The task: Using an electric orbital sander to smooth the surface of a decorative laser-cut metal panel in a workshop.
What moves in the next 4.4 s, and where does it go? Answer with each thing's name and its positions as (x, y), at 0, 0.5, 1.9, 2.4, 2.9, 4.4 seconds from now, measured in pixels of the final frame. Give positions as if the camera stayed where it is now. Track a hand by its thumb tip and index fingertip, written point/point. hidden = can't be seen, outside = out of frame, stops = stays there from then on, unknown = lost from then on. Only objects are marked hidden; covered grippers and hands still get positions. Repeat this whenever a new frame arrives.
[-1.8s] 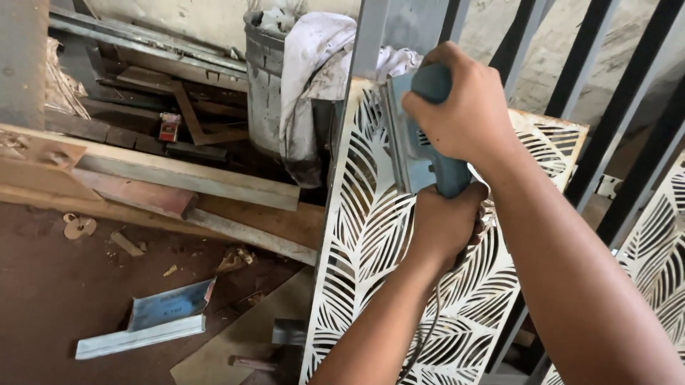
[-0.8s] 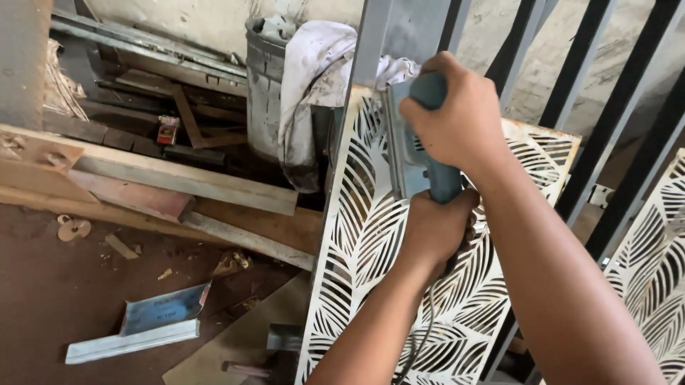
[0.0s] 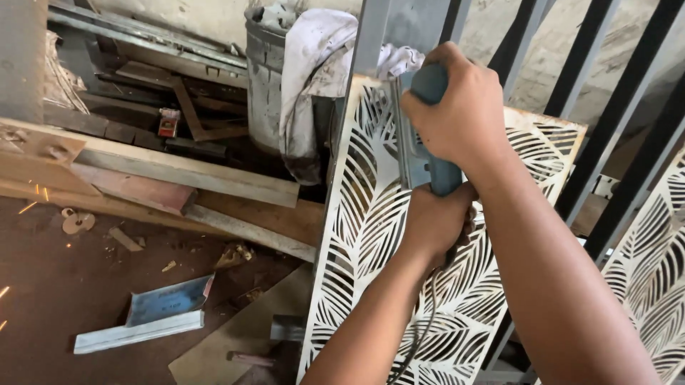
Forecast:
blue-gray electric orbital sander: (428, 133) (425, 130) (431, 146) (421, 134) (429, 136) (460, 139)
left hand: (476, 191)/(463, 205) (479, 186)/(465, 200) (490, 196)/(478, 217) (486, 183)/(474, 205) (487, 191)/(476, 208) (509, 198)/(497, 214)
right hand: (409, 92)/(427, 71) (402, 93)/(419, 66) (410, 116)/(421, 86) (402, 97)/(415, 72) (410, 102)/(422, 78) (442, 101)/(458, 80)

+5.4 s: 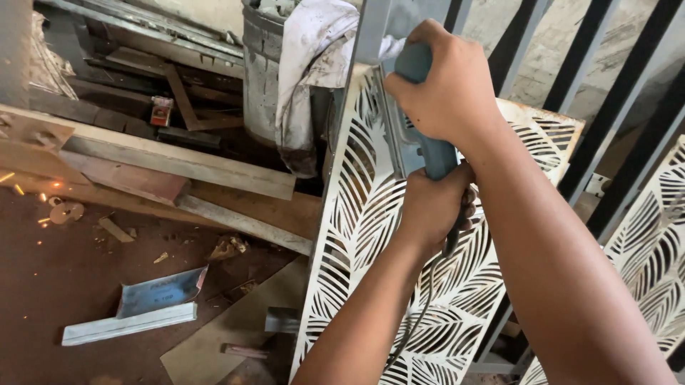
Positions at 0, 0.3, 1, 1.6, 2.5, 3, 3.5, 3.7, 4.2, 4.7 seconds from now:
blue-gray electric orbital sander: (417, 115) (439, 126) (400, 110) (449, 132) (418, 119) (438, 135) (387, 113) (381, 113) (421, 120) (375, 117)
left hand: (472, 172)/(458, 186) (492, 184)/(478, 197) (456, 171)/(442, 185) (491, 192)/(480, 207) (473, 178)/(456, 198) (493, 195)/(489, 201) (434, 171)/(420, 188) (427, 172)/(415, 187) (468, 182)/(452, 199) (415, 181)/(408, 191)
right hand: (390, 75)/(407, 45) (414, 86)/(433, 58) (374, 70)/(396, 43) (423, 93)/(445, 69) (413, 65)/(429, 63) (444, 82)/(453, 90) (380, 53)/(401, 63) (375, 55)/(396, 66) (426, 68)/(446, 81) (368, 58)/(390, 65)

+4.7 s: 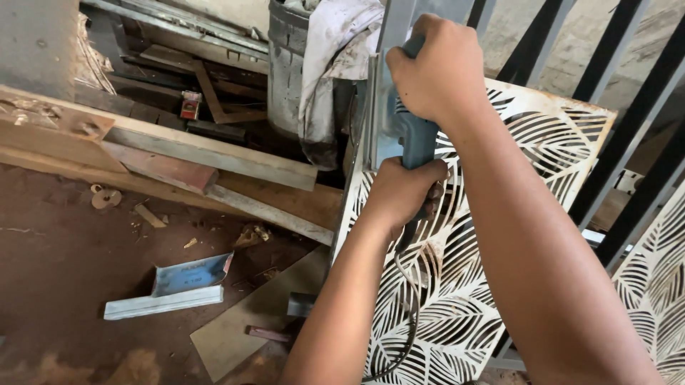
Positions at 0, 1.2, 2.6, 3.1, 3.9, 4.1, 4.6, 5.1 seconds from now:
blue-gray electric orbital sander: (402, 107) (433, 159) (438, 146) (421, 119) (424, 123) (422, 128) (422, 117) (433, 124)
left hand: (442, 170)/(434, 180) (501, 209)/(498, 228) (488, 207)/(487, 220) (475, 179)/(464, 190) (476, 181)/(463, 190) (476, 186)/(472, 204) (478, 172)/(472, 185) (489, 179)/(481, 191)
right hand: (397, 49)/(418, 56) (425, 121)/(430, 105) (413, 134)/(441, 88) (400, 87)/(418, 61) (399, 89)/(413, 67) (397, 97)/(410, 76) (398, 84)/(407, 60) (407, 93)/(418, 68)

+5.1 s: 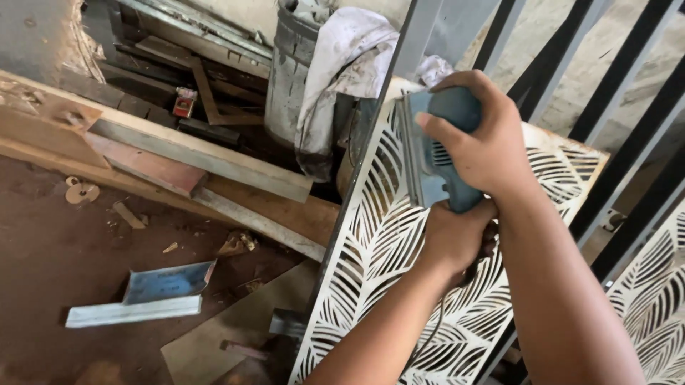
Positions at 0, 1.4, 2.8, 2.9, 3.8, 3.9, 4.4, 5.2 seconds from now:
blue-gray electric orbital sander: (444, 149) (443, 160) (434, 135) (439, 143) (438, 133) (434, 141) (443, 180) (440, 136)
left hand: (494, 207)/(485, 219) (500, 217)/(490, 237) (494, 187)/(480, 203) (498, 197)/(486, 213) (497, 188)/(483, 200) (495, 193)/(485, 207) (509, 230)/(497, 253) (499, 192)/(494, 208)
right hand: (423, 115)/(434, 92) (433, 114)/(443, 105) (413, 81)/(424, 74) (420, 89)/(434, 83) (412, 82)/(427, 77) (411, 91)/(424, 83) (423, 139)/(430, 127) (420, 87)/(435, 80)

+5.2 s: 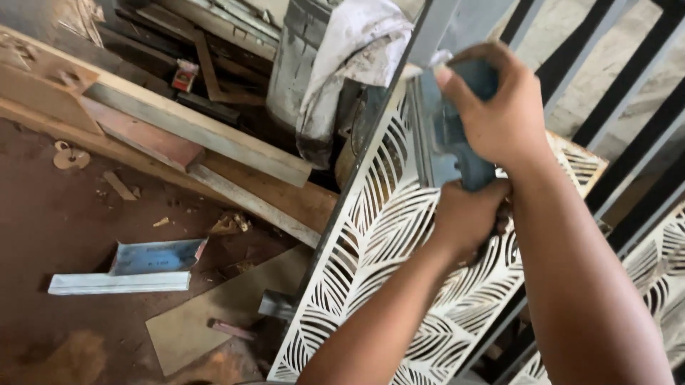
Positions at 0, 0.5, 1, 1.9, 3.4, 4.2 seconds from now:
blue-gray electric orbital sander: (454, 125) (450, 124) (453, 145) (440, 133) (441, 136) (430, 184)
left hand: (507, 187)/(501, 201) (505, 182)/(492, 196) (506, 204)/(500, 218) (500, 186)/(487, 204) (497, 191)/(490, 206) (500, 223)/(490, 253)
right hand: (440, 73)/(455, 67) (438, 72)/(448, 65) (441, 98)/(449, 88) (419, 85)/(429, 74) (414, 93)/(428, 80) (395, 162)/(402, 139)

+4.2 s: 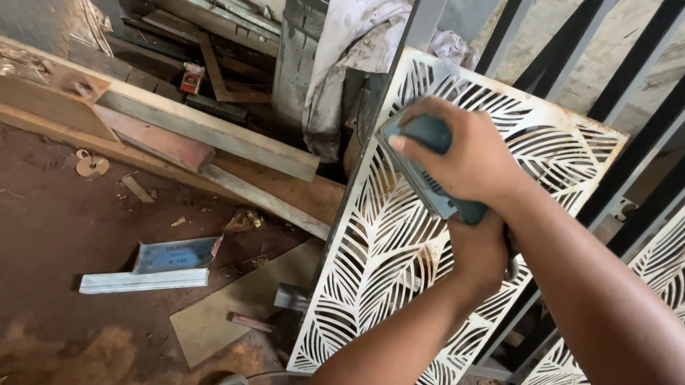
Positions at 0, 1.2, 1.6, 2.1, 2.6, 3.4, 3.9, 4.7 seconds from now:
blue-gray electric orbital sander: (432, 166) (424, 185) (432, 142) (471, 174) (500, 183) (499, 174) (493, 194) (462, 198)
left hand: (508, 202)/(499, 233) (506, 221)/(500, 231) (499, 191)/(498, 210) (512, 242)/(498, 260) (496, 257)/(472, 243) (471, 228)/(449, 200) (471, 246)/(450, 228) (451, 250)/(416, 241)
right hand: (394, 146)/(402, 122) (387, 174)/(391, 154) (412, 108)/(418, 89) (484, 147)/(497, 134) (524, 167)/(535, 167) (532, 186)/(529, 166) (527, 210)/(524, 190) (489, 216)/(485, 194)

